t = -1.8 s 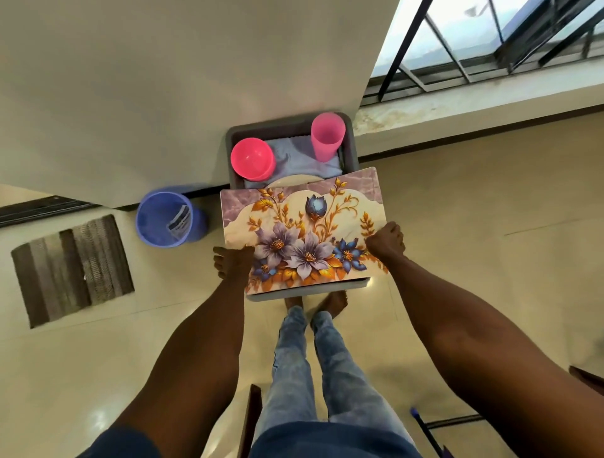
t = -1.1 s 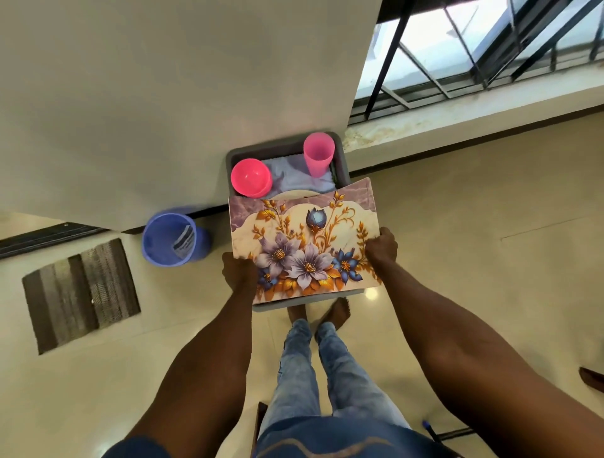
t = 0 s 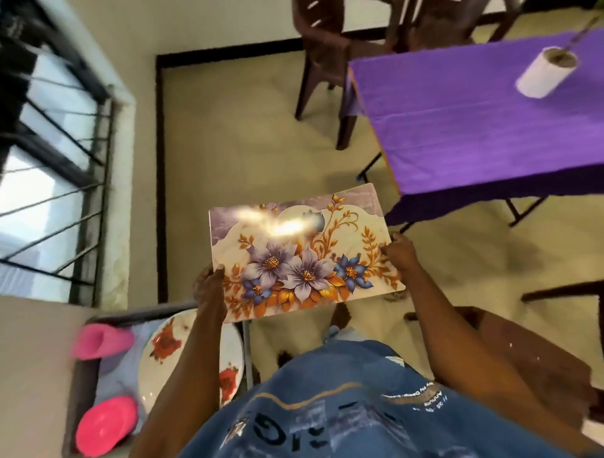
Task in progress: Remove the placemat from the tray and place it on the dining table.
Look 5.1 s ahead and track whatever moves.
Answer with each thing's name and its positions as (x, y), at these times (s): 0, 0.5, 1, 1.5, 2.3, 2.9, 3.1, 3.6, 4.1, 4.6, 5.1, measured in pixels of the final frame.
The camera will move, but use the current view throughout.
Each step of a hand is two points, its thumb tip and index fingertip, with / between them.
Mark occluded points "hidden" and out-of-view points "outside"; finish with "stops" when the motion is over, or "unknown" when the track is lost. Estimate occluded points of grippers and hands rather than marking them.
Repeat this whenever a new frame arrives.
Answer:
floral placemat: (304, 253) (404, 203) (447, 156) (452, 136) (473, 134) (470, 135) (470, 135) (470, 135) (468, 136) stops
left hand: (223, 266)/(225, 266) (326, 199)/(326, 196) (377, 152)/(379, 155) (386, 132)/(387, 136) (416, 143)/(412, 150) (409, 155)/(408, 153) (411, 153)/(410, 154) (414, 150)/(414, 152) (412, 153)/(406, 151) (407, 155)/(403, 158) (403, 156)/(398, 160)
right hand: (384, 250)/(379, 239) (486, 218)/(482, 210) (526, 167)/(519, 164) (531, 143)/(524, 141) (535, 129)/(528, 126) (532, 128)/(531, 128) (530, 130)/(530, 130) (526, 133)/(532, 130) (527, 132)/(533, 130) (528, 131)/(535, 128) (524, 131)/(529, 129)

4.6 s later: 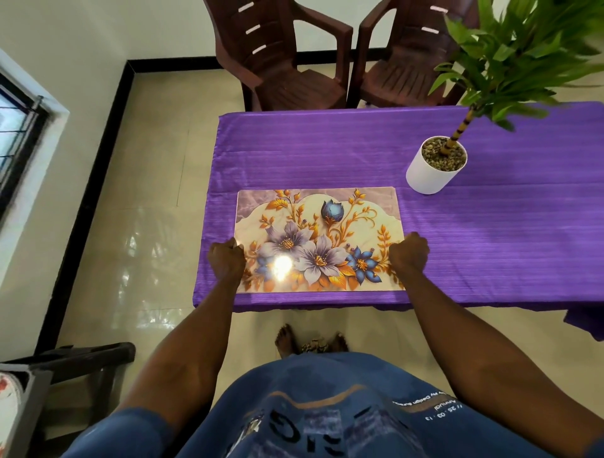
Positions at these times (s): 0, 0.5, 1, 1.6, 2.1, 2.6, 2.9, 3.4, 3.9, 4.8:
floral placemat: (318, 238) (315, 239) (314, 239) (309, 240) (301, 241) (319, 245) (350, 246) (401, 260) (546, 272) (566, 231)
left hand: (238, 247)/(238, 249) (233, 248)/(233, 250) (240, 242)/(233, 249) (238, 246)/(224, 245) (230, 246)/(219, 247) (246, 241)/(240, 243) (271, 236)/(264, 230) (321, 235)/(316, 225) (455, 245)/(445, 235) (492, 225)/(481, 221)
right hand: (395, 245)/(409, 241) (389, 243)/(401, 240) (385, 241)/(402, 238) (387, 245)/(397, 239) (379, 241)/(381, 234) (393, 245)/(395, 243) (429, 253)/(430, 249) (489, 287)/(492, 283) outside outside

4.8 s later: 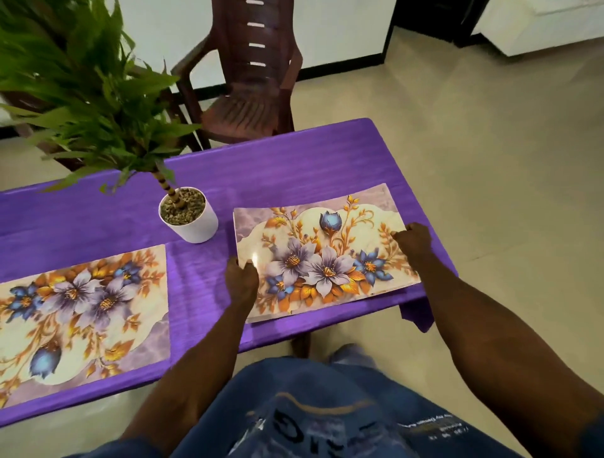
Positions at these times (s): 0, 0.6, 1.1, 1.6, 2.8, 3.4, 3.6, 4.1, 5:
floral placemat: (323, 253) (342, 250) (342, 252) (344, 251) (355, 248) (350, 216) (363, 219) (457, 202) (409, 105)
left hand: (249, 265)/(244, 261) (272, 268)/(259, 268) (274, 268)/(266, 273) (271, 271)/(263, 275) (284, 258)/(272, 253) (271, 228)/(266, 220) (287, 228)/(283, 220) (388, 208)/(378, 205) (372, 126)/(366, 123)
right hand: (390, 235)/(398, 237) (410, 233)/(419, 229) (408, 233)/(420, 230) (412, 233)/(422, 230) (420, 225)/(422, 222) (423, 209)/(421, 204) (437, 216)/(432, 206) (528, 199)/(522, 188) (447, 84)/(442, 85)

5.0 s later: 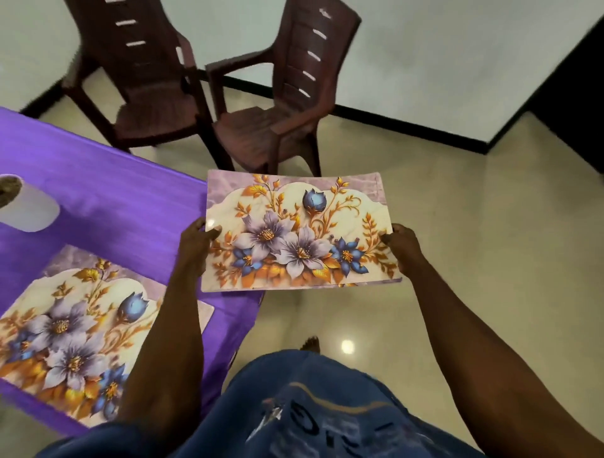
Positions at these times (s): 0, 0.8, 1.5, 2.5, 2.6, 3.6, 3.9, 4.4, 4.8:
floral placemat: (297, 231) (274, 171) (189, 200) (140, 175) (141, 178) (175, 211) (175, 217) stops
left hand: (220, 229)/(217, 220) (239, 234)/(230, 232) (212, 258)/(206, 270) (189, 203)/(188, 209) (192, 204)/(191, 209) (234, 235)/(242, 242) (232, 244)/(240, 252) (233, 249)/(242, 257) (236, 250)/(246, 257)
right hand: (381, 236)/(378, 232) (305, 123)/(302, 124) (173, 136)/(166, 142) (90, 145)/(92, 149) (93, 148)/(95, 152) (122, 186)/(112, 187) (125, 192)/(116, 191) stops

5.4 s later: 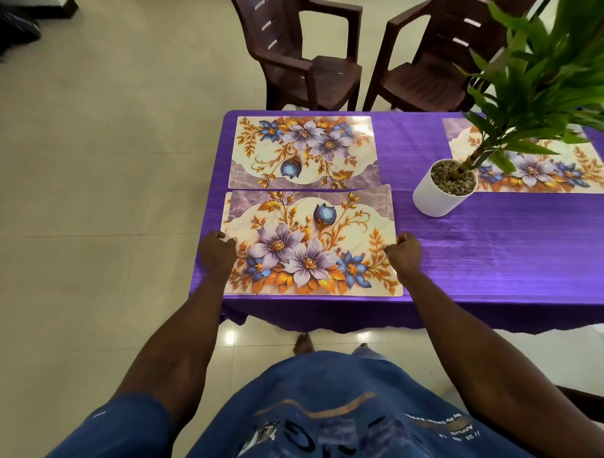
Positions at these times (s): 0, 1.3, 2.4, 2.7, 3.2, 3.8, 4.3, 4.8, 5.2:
floral placemat: (311, 242) (465, 289) (518, 254) (517, 252) (512, 249) (510, 248) (509, 247) (517, 248) (514, 239)
left hand: (235, 239)/(225, 239) (407, 278)/(397, 269) (483, 235)/(466, 230) (499, 245)/(483, 232) (505, 254)/(484, 234) (505, 254)/(484, 233) (504, 255)/(483, 232) (515, 253)/(490, 232) (529, 247)/(514, 234)
right hand: (386, 248)/(393, 245) (594, 318)/(587, 304) outside outside outside (601, 250)/(603, 231) (601, 249)/(603, 229) outside outside

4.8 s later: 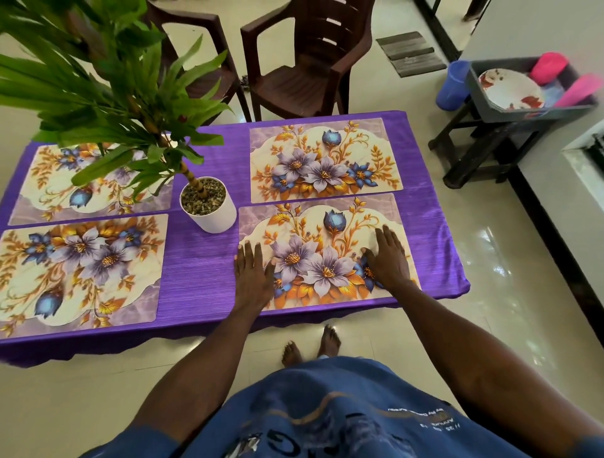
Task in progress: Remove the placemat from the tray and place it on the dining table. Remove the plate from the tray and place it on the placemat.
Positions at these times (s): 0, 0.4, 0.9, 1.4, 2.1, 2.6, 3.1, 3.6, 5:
left hand: (273, 264)/(257, 245) (278, 258)/(273, 245) (316, 250)/(315, 247) (399, 228)/(394, 231) (569, 213)/(558, 216) (539, 182)/(531, 183) (493, 111)/(488, 114) (499, 64)/(495, 67) (485, 75)/(479, 80)
right hand: (367, 248)/(381, 228) (367, 260)/(380, 245) (397, 264)/(400, 258) (461, 253)/(461, 249) outside (592, 191)/(579, 188) (548, 113)/(541, 114) (537, 73)/(536, 73) (535, 106)/(537, 112)

